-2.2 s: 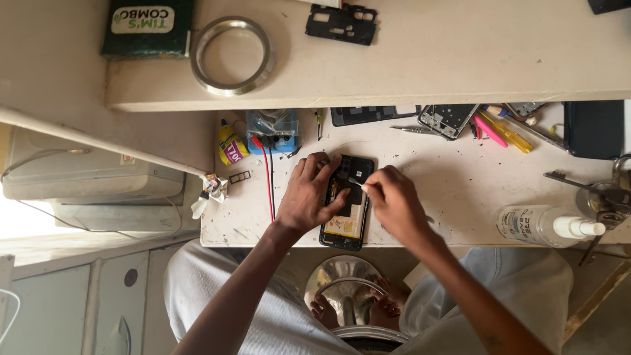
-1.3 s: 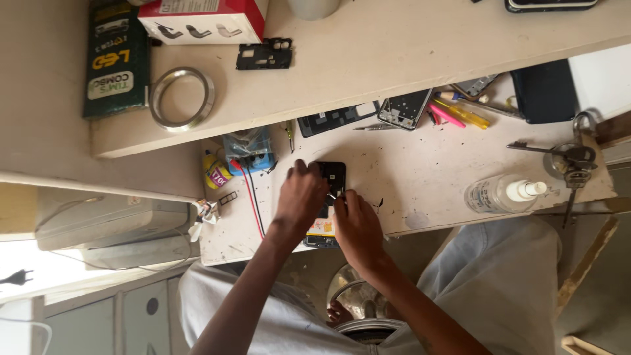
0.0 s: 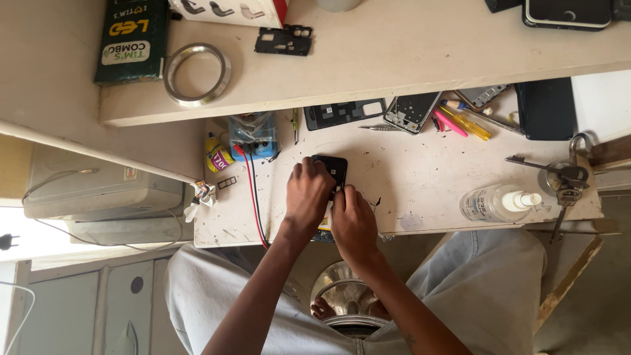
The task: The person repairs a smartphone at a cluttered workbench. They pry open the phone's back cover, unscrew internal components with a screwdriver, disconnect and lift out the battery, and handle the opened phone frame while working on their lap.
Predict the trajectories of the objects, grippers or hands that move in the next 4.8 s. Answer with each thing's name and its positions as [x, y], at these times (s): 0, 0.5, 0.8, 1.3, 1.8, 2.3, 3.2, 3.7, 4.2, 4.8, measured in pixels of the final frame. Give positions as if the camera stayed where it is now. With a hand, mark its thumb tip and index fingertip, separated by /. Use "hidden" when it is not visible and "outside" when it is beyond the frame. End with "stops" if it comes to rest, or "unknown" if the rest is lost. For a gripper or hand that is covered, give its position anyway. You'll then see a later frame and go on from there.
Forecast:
left hand: [318, 188]/[317, 178] [314, 167]/[309, 162] [317, 170]/[303, 167] [317, 169]/[304, 171] [316, 169]/[304, 174] [317, 171]/[307, 176] [326, 180]/[310, 176] [318, 182]/[308, 166] [316, 185]/[309, 166] [311, 179]/[307, 172]

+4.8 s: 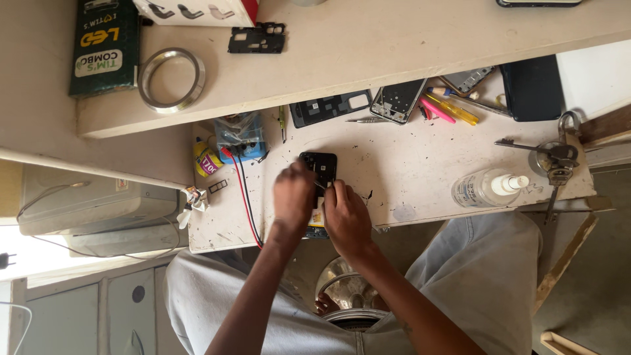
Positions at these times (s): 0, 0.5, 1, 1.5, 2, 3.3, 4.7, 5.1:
flat metal pry tool: [328, 191] [324, 189] [325, 190] [327, 189] [328, 188] [329, 186] [323, 188] [353, 164]
small black camera cover: [308, 162] [305, 162] [299, 162] [295, 159] [296, 157] [288, 157] stops
left hand: [306, 177]/[302, 170] [294, 165]/[292, 164] [288, 161]/[290, 153] [288, 163]/[293, 154] [288, 161]/[293, 150] [308, 193]/[300, 177] [292, 176]/[283, 169] [295, 174]/[283, 167]
right hand: [325, 199]/[329, 197] [324, 200]/[330, 197] [325, 200]/[330, 194] [330, 196]/[335, 192] [333, 194]/[337, 190] [334, 193]/[338, 189] [333, 191]/[336, 192] [364, 170]/[361, 165]

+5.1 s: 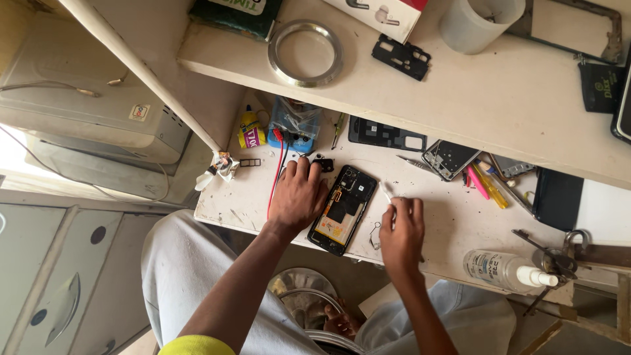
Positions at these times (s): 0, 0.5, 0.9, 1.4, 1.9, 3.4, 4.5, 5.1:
flat metal pry tool: [394, 201] [413, 200] [413, 200] [413, 200] [413, 200] hidden hidden hidden
silver precision screwdriver: [418, 164] [418, 164] [418, 164] [418, 164] [420, 164] [377, 162] [377, 161] [370, 160]
left hand: [325, 183]/[315, 172] [326, 185]/[314, 174] [340, 197]/[314, 174] [335, 201]/[315, 176] [334, 200]/[315, 175] [335, 195]/[314, 172] [322, 183]/[315, 171] [324, 184]/[317, 170]
right hand: [391, 208]/[391, 203] [370, 186]/[369, 174] [364, 201]/[359, 176] [418, 208]/[423, 196] [422, 183]/[423, 166] [369, 163]/[376, 154] [370, 161]/[382, 159] [364, 159]/[376, 157]

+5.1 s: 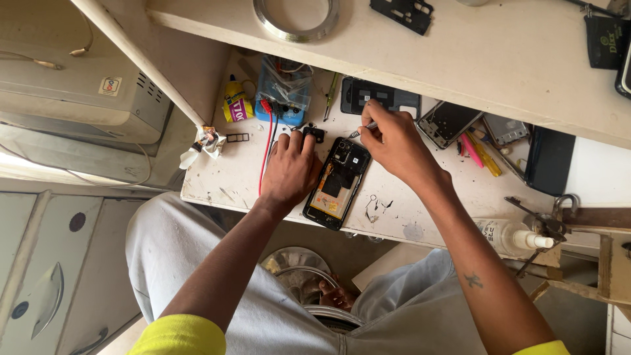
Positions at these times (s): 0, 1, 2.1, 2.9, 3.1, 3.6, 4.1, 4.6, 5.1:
silver precision screwdriver: [366, 129] [364, 126] [361, 129] [373, 138] [376, 161] stops
left hand: [317, 158]/[309, 144] [334, 169]/[309, 145] stops
right hand: [359, 129]/[371, 126] [357, 126]/[368, 122] [355, 128]/[362, 121] [372, 143]/[373, 134] [377, 163]/[380, 155] [381, 165]/[381, 156] [371, 150]/[380, 156] [379, 156]/[385, 157] [378, 157]/[386, 156]

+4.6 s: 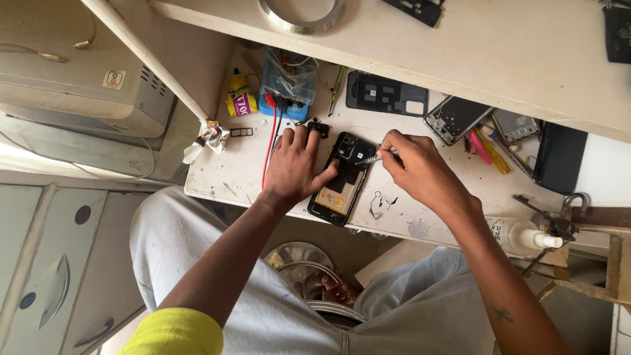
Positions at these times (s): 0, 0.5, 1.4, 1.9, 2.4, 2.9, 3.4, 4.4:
right hand: [381, 152]/[387, 153] [380, 153]/[387, 152] [371, 151]/[379, 153] [368, 151]/[376, 153] [374, 156]/[378, 152] [381, 161]/[381, 156] stops

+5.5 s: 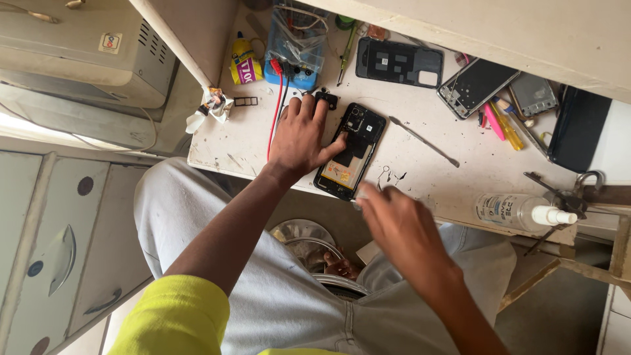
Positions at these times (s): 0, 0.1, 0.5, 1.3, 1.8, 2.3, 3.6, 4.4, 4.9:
right hand: [369, 206]/[367, 196] [368, 204]/[373, 204] [369, 206]/[371, 198] [363, 201]/[366, 192] [359, 204]/[368, 195] [358, 208]/[362, 196] [354, 195]/[362, 196] [355, 208]/[354, 203] [346, 199]/[357, 197]

